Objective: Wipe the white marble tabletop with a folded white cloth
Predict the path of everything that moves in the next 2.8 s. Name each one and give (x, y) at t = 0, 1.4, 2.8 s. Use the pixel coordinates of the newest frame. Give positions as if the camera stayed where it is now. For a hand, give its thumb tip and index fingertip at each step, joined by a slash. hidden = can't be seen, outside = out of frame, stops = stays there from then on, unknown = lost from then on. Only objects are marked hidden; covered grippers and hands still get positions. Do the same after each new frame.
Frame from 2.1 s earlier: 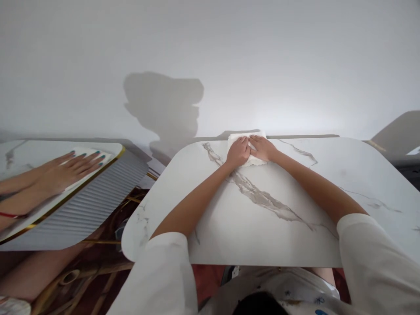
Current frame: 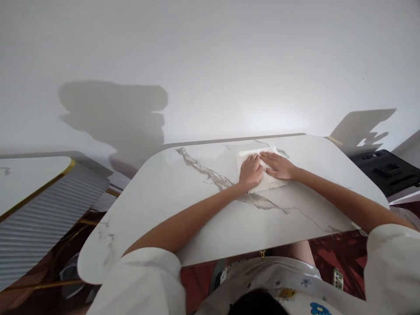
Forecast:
folded white cloth: (261, 168) (276, 180) (270, 144)
left hand: (259, 164)/(261, 155) (276, 176)/(278, 165) (272, 141)/(274, 137)
right hand: (264, 170)/(258, 156) (278, 183)/(277, 166) (274, 144)/(270, 136)

